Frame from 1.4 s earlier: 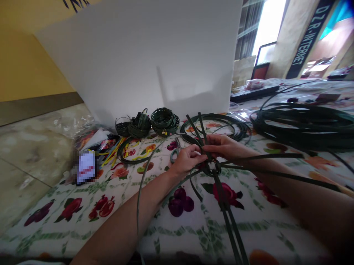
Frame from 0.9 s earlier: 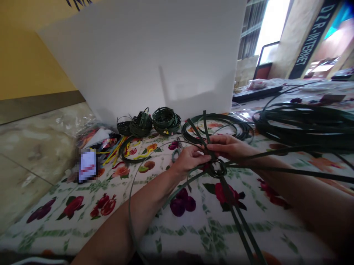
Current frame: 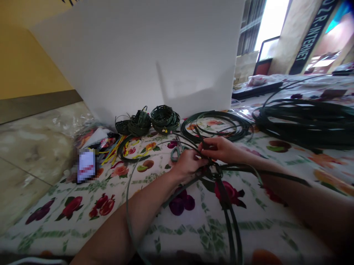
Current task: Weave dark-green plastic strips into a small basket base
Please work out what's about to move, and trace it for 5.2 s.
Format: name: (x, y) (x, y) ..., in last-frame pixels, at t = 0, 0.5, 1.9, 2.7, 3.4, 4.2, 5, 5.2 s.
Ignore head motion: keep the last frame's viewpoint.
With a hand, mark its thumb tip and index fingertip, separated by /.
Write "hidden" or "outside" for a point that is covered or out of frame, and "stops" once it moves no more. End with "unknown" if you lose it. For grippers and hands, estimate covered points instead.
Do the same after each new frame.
dark-green woven basket base with long plastic strips: (214, 172) (215, 171) (214, 167) (213, 168) (214, 170) (207, 172) (208, 165) (209, 167)
left hand: (208, 162)/(204, 162) (217, 159)/(209, 158) (209, 151)/(202, 149) (209, 157)/(206, 157) (215, 161)/(209, 161) (211, 159)/(203, 163) (204, 150)/(202, 153) (205, 152)/(203, 153)
right hand: (199, 153)/(201, 153) (199, 148)/(207, 149) (202, 137)/(210, 144) (202, 142)/(212, 146) (199, 143)/(210, 147) (201, 144)/(210, 152) (209, 136)/(215, 136) (205, 136)/(209, 139)

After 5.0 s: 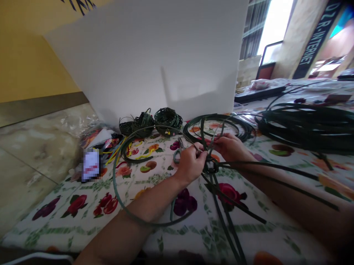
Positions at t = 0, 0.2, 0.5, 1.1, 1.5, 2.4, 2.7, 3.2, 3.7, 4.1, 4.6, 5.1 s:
dark-green woven basket base with long plastic strips: (211, 167) (211, 169) (203, 164) (207, 168) (208, 163) (211, 162) (206, 161) (202, 161) (206, 162) (203, 162) (201, 162) (200, 162)
left hand: (206, 152)/(205, 155) (208, 154)/(205, 155) (200, 152)/(198, 153) (204, 156)/(201, 157) (206, 150)/(203, 152) (207, 160)/(204, 152) (204, 156)/(204, 154) (199, 155)/(200, 155) (202, 155)/(204, 157) (202, 156)/(204, 156) (200, 155)/(202, 157) (197, 155)/(200, 158)
right hand: (211, 139)/(218, 139) (208, 138)/(211, 142) (210, 142)/(221, 150) (205, 154)/(217, 158) (207, 151)/(213, 156) (208, 150)/(213, 154) (208, 154)/(214, 157) (206, 151)/(214, 155) (232, 117)/(236, 120) (236, 99)/(234, 105) (180, 131)/(200, 124) (188, 138)/(199, 137)

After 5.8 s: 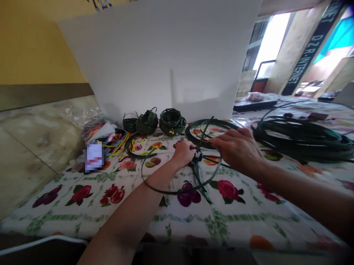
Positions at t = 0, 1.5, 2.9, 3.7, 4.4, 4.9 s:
dark-green woven basket base with long plastic strips: (197, 155) (205, 164) (205, 161) (204, 160) (201, 156) (203, 160)
left hand: (194, 150)/(196, 150) (205, 157)/(203, 156) (202, 155)/(199, 153) (202, 154)/(199, 152) (199, 151)/(196, 149) (202, 155)/(198, 153)
right hand: (218, 143)/(210, 143) (223, 135)/(231, 141) (222, 135)/(222, 142) (215, 132)/(210, 125) (210, 129)/(213, 130) (210, 142)/(216, 147)

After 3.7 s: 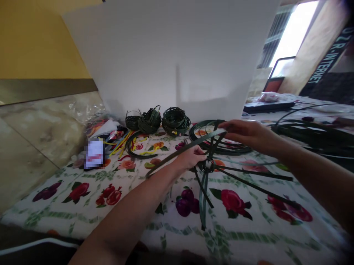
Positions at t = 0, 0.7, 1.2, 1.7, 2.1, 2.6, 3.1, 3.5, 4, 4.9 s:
left hand: (206, 158)/(203, 156) (202, 154)/(200, 153) (205, 159)/(202, 157) (208, 162)/(205, 160) (206, 163)/(204, 161) (210, 165)/(208, 157) (207, 148)/(204, 153) (204, 152)/(204, 157) (210, 164)/(208, 156) (205, 160)/(206, 156)
right hand: (222, 136)/(217, 127) (216, 132)/(220, 133) (215, 145)/(222, 151) unknown

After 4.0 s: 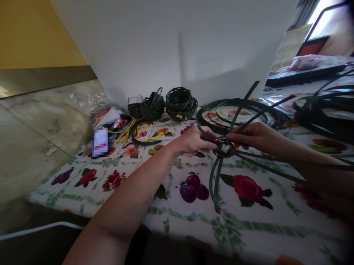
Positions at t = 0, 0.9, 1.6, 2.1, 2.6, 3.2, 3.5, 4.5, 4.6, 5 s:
dark-green woven basket base with long plastic strips: (224, 148) (221, 147) (220, 148) (228, 148) (228, 147) (226, 132) (225, 133) (220, 152) (220, 153) (223, 155)
left hand: (219, 147)/(218, 139) (214, 143)/(214, 140) (216, 139)/(213, 141) (216, 148)/(220, 142) (225, 150)/(220, 140) (223, 135)/(222, 131) (229, 134)/(220, 132) (220, 142)/(213, 150) (221, 143)/(214, 151) (230, 140)/(214, 148)
right hand: (224, 137)/(236, 148) (230, 139)/(229, 141) (230, 140)/(227, 143) (232, 138)/(226, 141) (233, 136)/(227, 137) (244, 123)/(236, 124) (238, 127)/(232, 128) (222, 143)/(223, 146) (223, 144)/(224, 147) (221, 144)/(226, 148)

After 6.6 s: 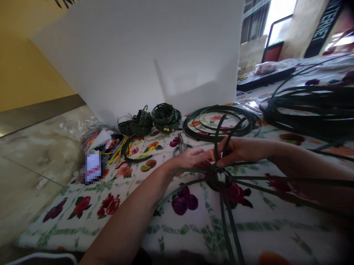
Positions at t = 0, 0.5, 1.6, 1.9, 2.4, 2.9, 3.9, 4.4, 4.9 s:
dark-green woven basket base with long plastic strips: (220, 178) (217, 177) (212, 176) (213, 176) (213, 177) (211, 174) (216, 162) (213, 164) (213, 169)
left hand: (216, 153)/(210, 161) (221, 157)/(210, 158) (213, 155)/(212, 157) (214, 156)/(207, 158) (216, 168)/(209, 159) (215, 165)/(209, 155) (213, 157)/(210, 159) (214, 155)/(210, 160) (221, 170)/(217, 169)

